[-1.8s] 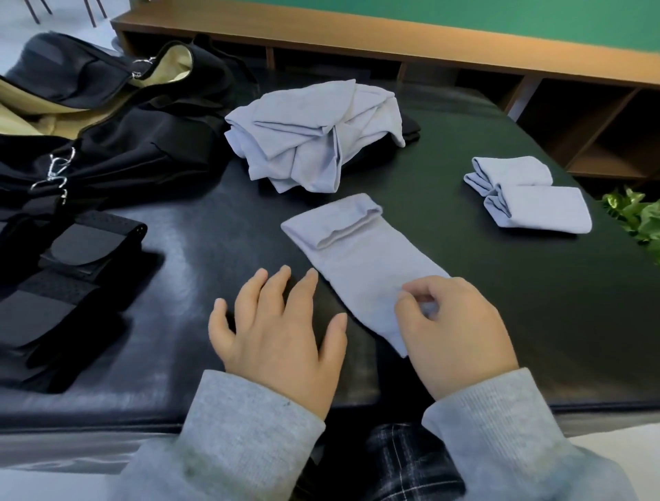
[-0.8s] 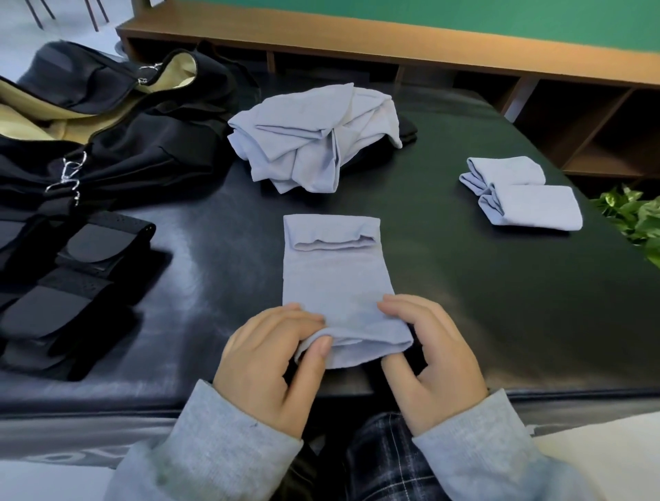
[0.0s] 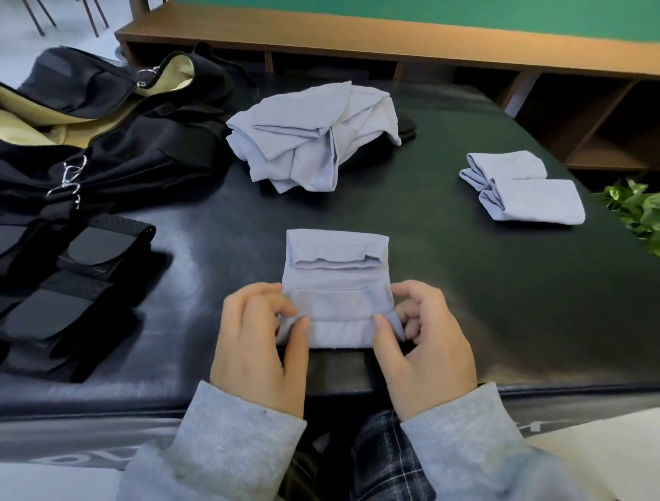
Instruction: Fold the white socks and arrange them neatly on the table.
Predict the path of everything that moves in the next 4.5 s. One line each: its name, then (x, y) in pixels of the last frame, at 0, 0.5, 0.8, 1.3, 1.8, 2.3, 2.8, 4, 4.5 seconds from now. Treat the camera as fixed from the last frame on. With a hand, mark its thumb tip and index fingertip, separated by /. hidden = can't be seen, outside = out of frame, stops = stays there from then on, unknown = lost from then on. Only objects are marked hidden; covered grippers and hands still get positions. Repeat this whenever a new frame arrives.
white sock: (337, 289) (337, 287) (339, 284) (340, 297) (342, 295) (353, 277) (480, 248) (578, 249) (578, 249)
left hand: (303, 321)/(294, 309) (327, 355)/(331, 304) (302, 344)/(321, 294) (300, 315)/(275, 274) (303, 312)/(296, 290) (325, 328)/(317, 283) (333, 332)/(330, 285) (350, 320)/(331, 262) (341, 231)/(327, 183)
right hand: (374, 317)/(381, 291) (380, 353)/(356, 304) (384, 334)/(360, 303) (374, 321)/(390, 303) (383, 312)/(397, 305) (358, 324)/(336, 302) (431, 282)/(448, 245) (425, 273)/(466, 222) (399, 271)/(411, 237)

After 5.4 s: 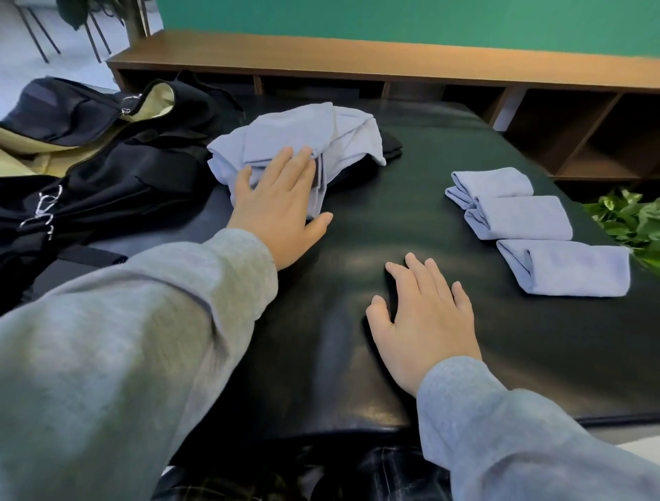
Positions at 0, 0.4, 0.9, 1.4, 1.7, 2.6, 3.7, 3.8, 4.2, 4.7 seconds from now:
white sock: (290, 134) (289, 133) (300, 145) (300, 251) (316, 296) (315, 324) (324, 313) (325, 313) (328, 307) (337, 315)
left hand: (328, 206)/(310, 152) (321, 207)/(311, 166) (341, 229)/(326, 180) (325, 386)/(326, 336) (329, 414)/(363, 385) (284, 391)/(267, 327) (295, 381)/(322, 357) (299, 382)/(322, 359) (313, 387)/(312, 348) (324, 388)/(307, 339)
right hand: (378, 289)/(388, 253) (380, 290)/(388, 254) (380, 290)/(388, 255) (380, 323)/(384, 272) (350, 390)/(343, 345) (354, 388)/(364, 352) (364, 359)/(353, 348) (359, 366)/(345, 353) (359, 394)/(354, 340) (356, 380)/(343, 359)

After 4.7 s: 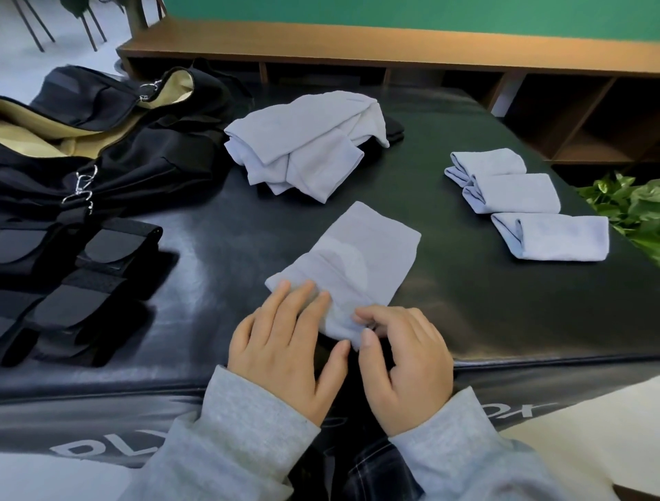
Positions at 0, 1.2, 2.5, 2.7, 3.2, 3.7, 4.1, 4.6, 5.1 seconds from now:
white sock: (351, 271) (365, 267) (354, 289) (355, 291) (360, 282) (357, 281) (352, 282) (344, 292) (344, 289)
left hand: (340, 333)/(323, 296) (311, 333)/(330, 305) (336, 338)/(330, 296) (335, 339)/(325, 305) (361, 368)/(339, 312) (342, 342)/(326, 301) (325, 330)/(307, 280) (316, 311)/(305, 284) (344, 340)/(341, 310)
right hand: (367, 324)/(355, 310) (373, 321)/(357, 314) (380, 299)/(373, 293) (384, 301)/(386, 277) (393, 301)/(374, 295) (401, 311)/(386, 302) (396, 291)/(404, 314) (393, 288)/(400, 320) (396, 300)/(391, 294)

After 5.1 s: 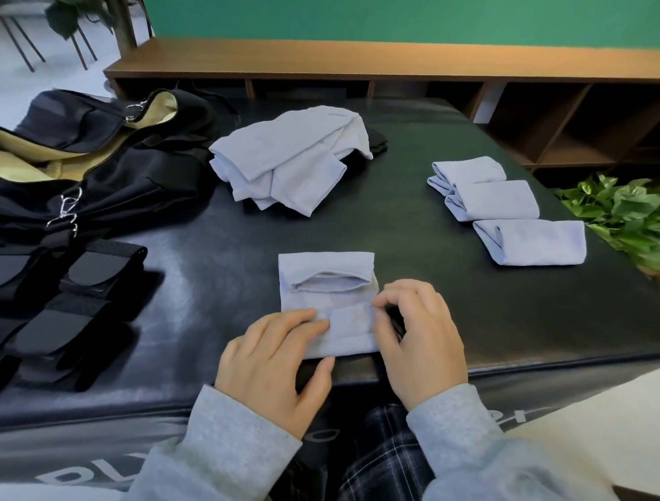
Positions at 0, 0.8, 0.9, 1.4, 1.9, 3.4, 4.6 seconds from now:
white sock: (328, 303) (321, 309) (320, 308) (314, 295) (314, 297) (550, 291) (581, 341)
left hand: (328, 354)/(325, 324) (303, 328)/(304, 331) (307, 328)/(309, 326) (280, 277)/(260, 250) (279, 286)/(271, 272) (308, 320)/(320, 300) (323, 226)/(309, 188)
right hand: (379, 311)/(374, 306) (357, 324)/(347, 311) (362, 317)/(351, 304) (352, 266)/(373, 304) (355, 261)/(363, 287) (535, 288)/(529, 268) (354, 260)/(368, 224)

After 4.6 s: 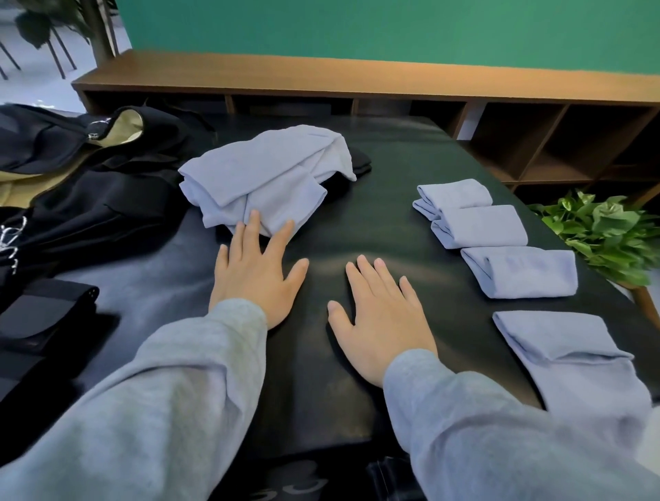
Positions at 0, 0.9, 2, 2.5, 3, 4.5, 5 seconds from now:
white sock: (260, 163) (260, 162) (291, 293) (295, 309) (300, 309) (303, 290) (304, 301)
left hand: (302, 256)/(287, 214) (278, 222)/(246, 184) (260, 371)/(264, 325) (270, 368)/(252, 319) (262, 344)/(253, 324) (267, 324)/(272, 317) (269, 318)/(256, 294)
right hand: (335, 295)/(351, 254) (333, 292)/(348, 251) (329, 337)/(319, 328) (319, 347)/(333, 336) (335, 322)/(350, 335) (335, 354)/(320, 327) (340, 314)/(346, 297)

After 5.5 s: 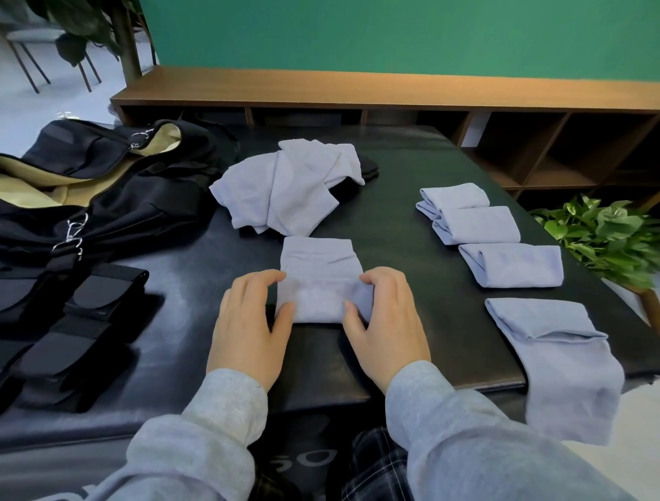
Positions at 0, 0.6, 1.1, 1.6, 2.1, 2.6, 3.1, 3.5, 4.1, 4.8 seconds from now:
white sock: (563, 364) (563, 364) (563, 364) (563, 364) (563, 364) (563, 364) (563, 364) (563, 364) (550, 366) (547, 382)
white sock: (322, 281) (320, 277) (321, 282) (317, 293) (319, 286) (310, 278) (349, 282) (433, 279) (441, 278) (440, 278)
left hand: (287, 302)/(283, 275) (299, 310)/(296, 269) (292, 304)/(291, 280) (278, 290)/(267, 284) (301, 300)/(289, 270) (322, 319)/(304, 254) (361, 329)/(342, 283) (450, 333)/(426, 276) (478, 371)/(467, 317) (510, 408)/(555, 366)
right hand: (348, 300)/(360, 276) (354, 321)/(335, 280) (353, 297)/(355, 280) (352, 295)/(356, 289) (344, 305)/(344, 272) (351, 306)/(339, 284) (396, 323)/(383, 293) (596, 405)/(600, 390) (585, 407)/(617, 409) (611, 449)/(596, 414)

